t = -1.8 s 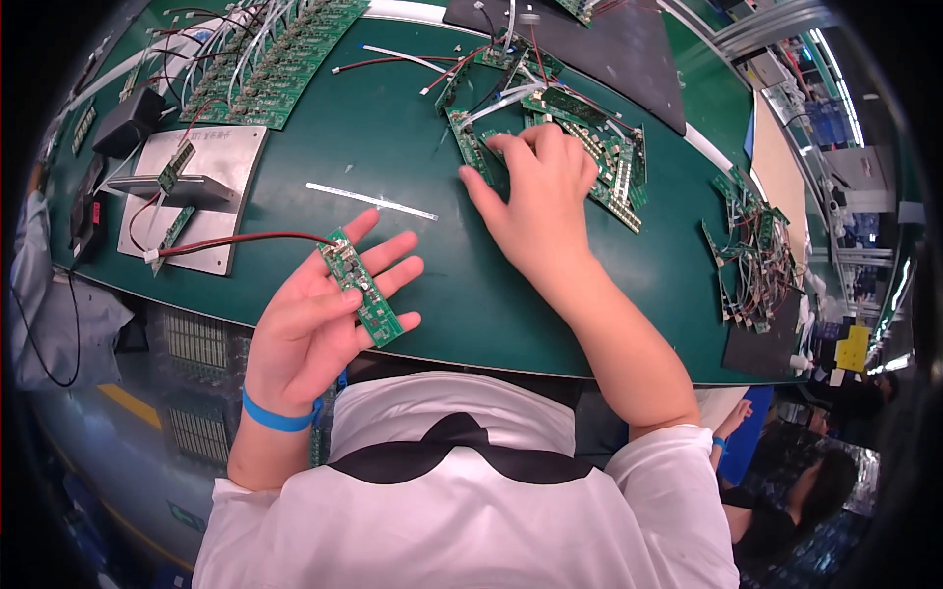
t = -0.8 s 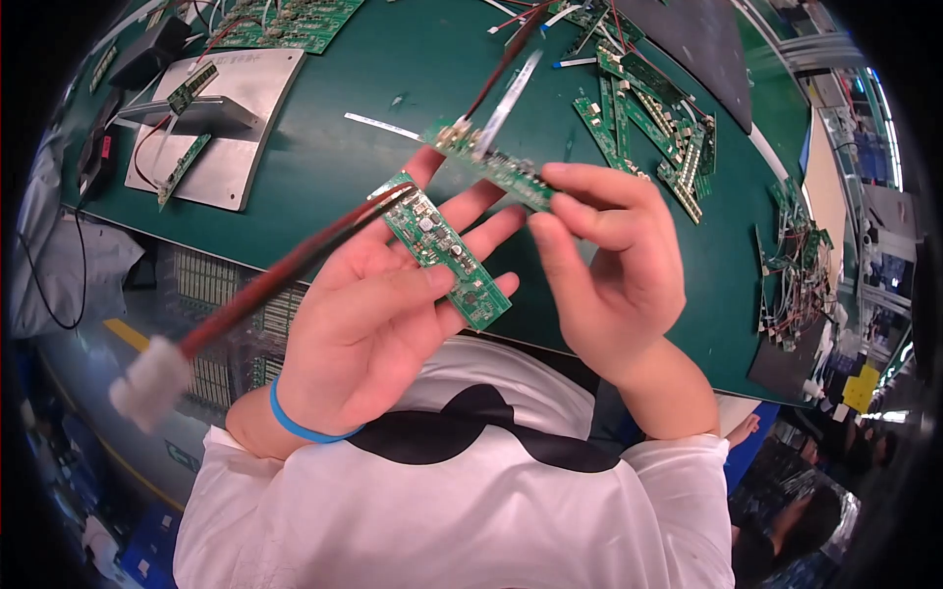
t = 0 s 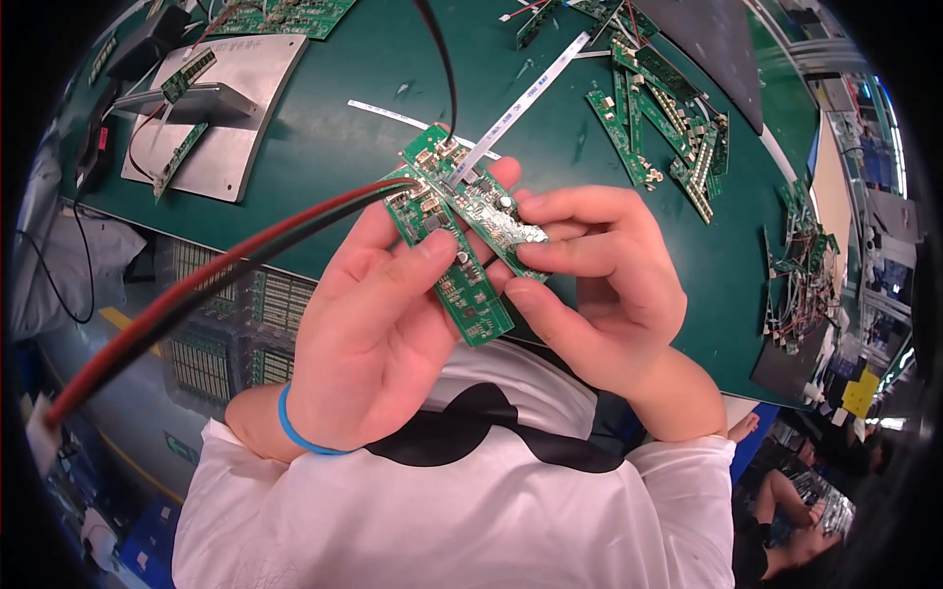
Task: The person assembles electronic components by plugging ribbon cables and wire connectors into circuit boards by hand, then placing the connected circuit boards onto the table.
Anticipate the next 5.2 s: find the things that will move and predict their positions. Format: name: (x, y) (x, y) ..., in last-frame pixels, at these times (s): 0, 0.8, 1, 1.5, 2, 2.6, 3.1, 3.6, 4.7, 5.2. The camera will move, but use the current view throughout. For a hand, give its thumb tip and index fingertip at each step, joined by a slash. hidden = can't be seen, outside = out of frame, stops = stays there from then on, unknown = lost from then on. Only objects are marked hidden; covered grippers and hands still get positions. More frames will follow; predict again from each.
green circuit board with red-black wire: (446, 258) (439, 258) (437, 260) (428, 258) (423, 263) (408, 265) (343, 287) (330, 299) (335, 279) (335, 292)
green circuit board with wire and ribbon cable: (477, 203) (470, 217) (469, 217) (471, 223) (470, 221) (478, 197) (523, 134) (538, 118) (542, 93) (542, 93)
white ribbon cable with blue tips: (413, 121) (413, 121) (413, 121) (413, 121) (413, 121) (413, 121) (413, 121) (413, 121) (393, 123) (491, 229)
left hand: (431, 236)/(461, 154) (440, 230)/(455, 150) (432, 237)/(439, 138) (442, 248)/(420, 129) (433, 264)/(413, 127) (414, 261)/(392, 149) (331, 282)/(337, 181) (313, 289)/(322, 203) (317, 266)/(329, 188) (318, 281)/(325, 195)
right hand: (507, 281)/(531, 255) (515, 287)/(509, 201) (512, 294)/(507, 209) (507, 292)/(502, 211) (511, 296)/(508, 218) (531, 249)/(526, 183) (587, 160)/(609, 147) (553, 141)/(566, 120) (421, 187)/(431, 112) (481, 331)/(505, 234)

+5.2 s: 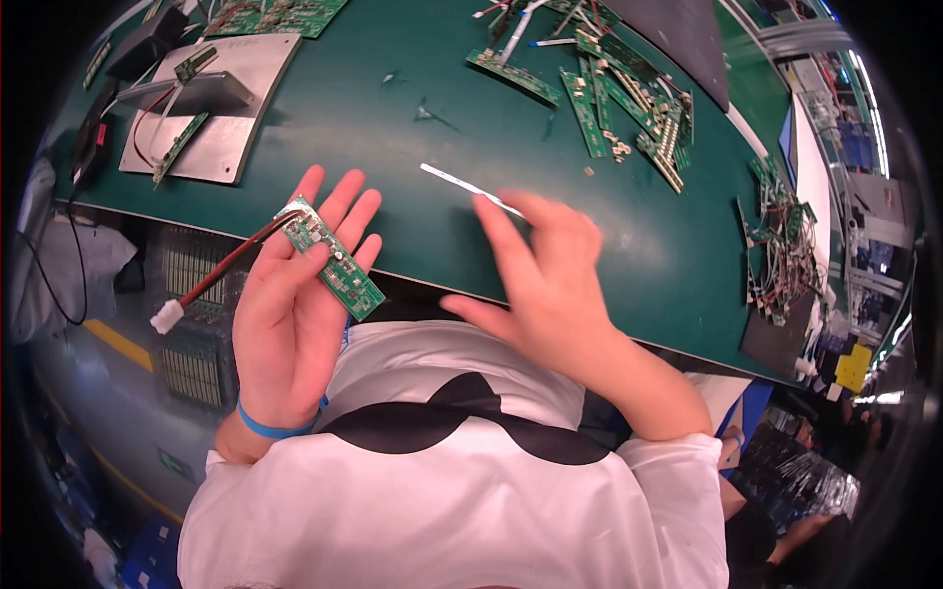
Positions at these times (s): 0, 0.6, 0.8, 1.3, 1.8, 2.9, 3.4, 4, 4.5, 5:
green circuit board with red-black wire: (330, 258) (339, 266) (367, 250) (444, 241) (529, 235) (537, 263) (537, 260) (532, 249) (533, 247) (539, 242)
white ribbon cable with blue tips: (474, 188) (475, 300) (500, 287) (571, 180) (617, 209) (589, 257) (590, 261) (587, 266) stops
left hand: (316, 242)/(321, 172) (326, 252)/(333, 178) (353, 234)/(362, 164) unknown
right hand: (469, 301)/(488, 202) (488, 312)/(492, 306) (514, 301)/(519, 293) (581, 203)/(582, 181) (599, 225)/(591, 207) (566, 273)/(559, 245) (556, 270)/(558, 236) (552, 270)/(558, 246) (555, 268)/(561, 248) (550, 268)/(561, 255)

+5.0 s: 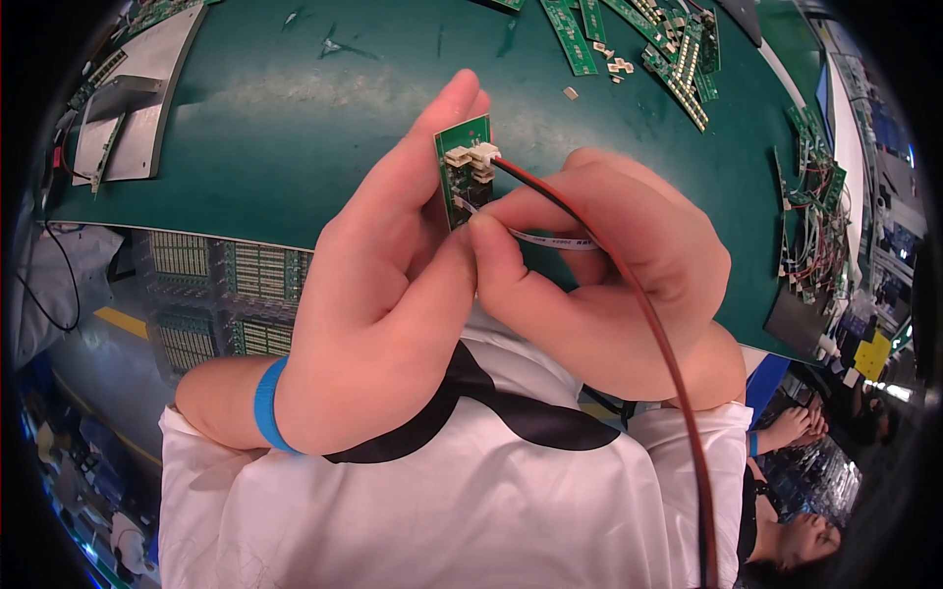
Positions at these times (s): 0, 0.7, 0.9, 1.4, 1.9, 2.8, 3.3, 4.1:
green circuit board with red-black wire: (466, 194) (463, 182) (468, 179) (460, 180) (463, 169) (463, 167) (493, 235) (378, 152)
green circuit board with wire and ribbon cable: outside outside outside outside outside outside outside (489, 67)
white ribbon cable with blue tips: (542, 240) (542, 226) (543, 233) (533, 233) (531, 229) (530, 169) (430, 72) (269, 244)
left hand: (483, 230)/(472, 91) (455, 237)/(453, 75) (464, 224)/(458, 72) (510, 228)/(455, 74) (480, 222)/(457, 74) (476, 183)/(452, 70) (515, 208)/(531, 119) (363, 112)/(381, 37)
right hand: (489, 232)/(499, 214) (495, 221)/(503, 147) (492, 225)/(495, 174) (490, 224)/(488, 172) (479, 215)/(478, 188) (512, 183)/(538, 176) (642, 137)/(616, 135) (497, 134)/(550, 72)

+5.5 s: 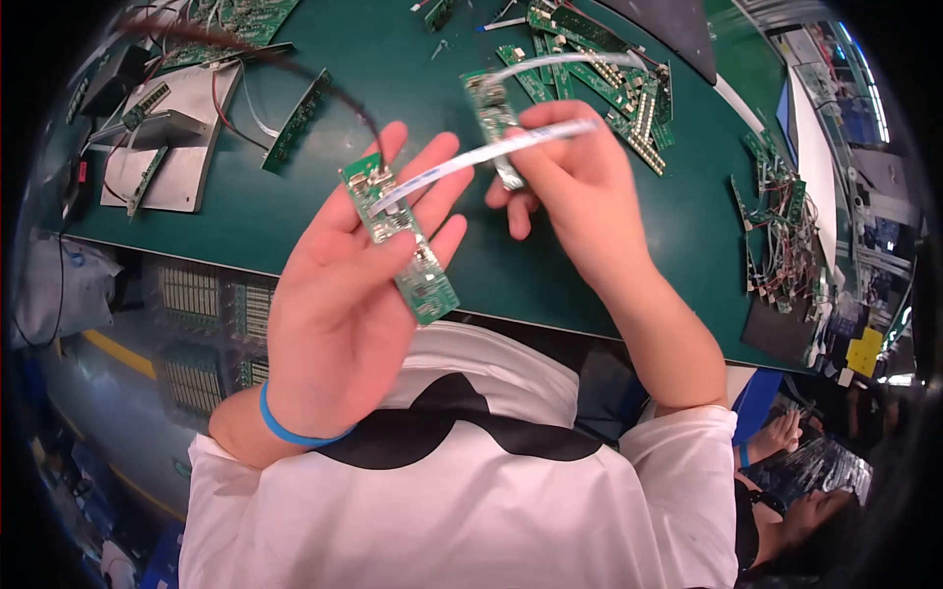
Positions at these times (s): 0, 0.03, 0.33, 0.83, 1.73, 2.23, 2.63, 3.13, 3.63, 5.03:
green circuit board with red-black wire: (399, 240) (394, 247) (409, 294) (545, 332) (688, 226) (654, 209) (638, 203) (638, 213) (641, 245) (642, 232)
green circuit board with wire and ribbon cable: (497, 130) (482, 127) (371, 60) stops
white ribbon cable with blue tips: (479, 155) (477, 149) (455, 125) (514, 179) (663, 158) (721, 156) (700, 165) (705, 151) (686, 161) (665, 182)
long narrow green circuit board with sockets: hidden hidden hidden hidden (655, 145) (662, 131) (650, 134) (645, 132) (636, 159) (595, 123)
left hand: (409, 230)/(401, 134) (388, 230)/(387, 137) (390, 248)/(440, 182) (573, 289)/(581, 310) (644, 139)/(629, 140) (590, 135)/(610, 104) (581, 117)/(602, 108) (556, 100)/(590, 77) (554, 159)/(611, 168) (572, 125)/(569, 107)
right hand: (501, 147)/(512, 126) (492, 133)/(506, 116) (435, 38)/(461, 9) (566, 251)/(546, 214) (692, 141)/(688, 148) (682, 126)/(673, 155) (667, 129)/(652, 153) (675, 126)/(658, 155) (656, 143)/(641, 183) (672, 158)/(656, 172)

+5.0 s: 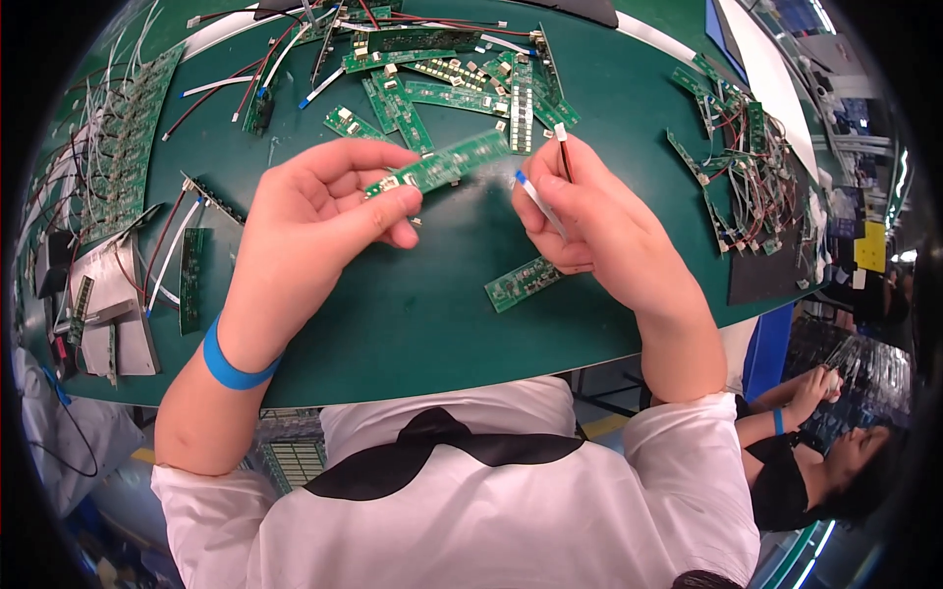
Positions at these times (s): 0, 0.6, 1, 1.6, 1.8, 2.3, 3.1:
green circuit board with red-black wire: (528, 281) (514, 258) (501, 264) (502, 268) (501, 268) (502, 268) (495, 276)
white ribbon cable with blue tips: (542, 206) (513, 208) (541, 231) (541, 233) (541, 234) (542, 234) (521, 237)
long narrow green circuit board with sockets: (439, 166) (456, 201) (464, 223) (467, 226) (468, 226) (470, 227) (458, 227)
left hand: (406, 189)/(408, 157) (418, 212)/(436, 179) (428, 232)/(449, 200) (436, 234)/(455, 203) (435, 233)/(456, 205) (436, 234)/(455, 203) (448, 233)/(447, 210)
right hand: (538, 176)/(533, 192) (532, 211)/(526, 197) (510, 232)/(509, 186) (512, 232)/(510, 188) (512, 230)/(510, 186) (507, 231)/(506, 185) (494, 226)/(494, 193)

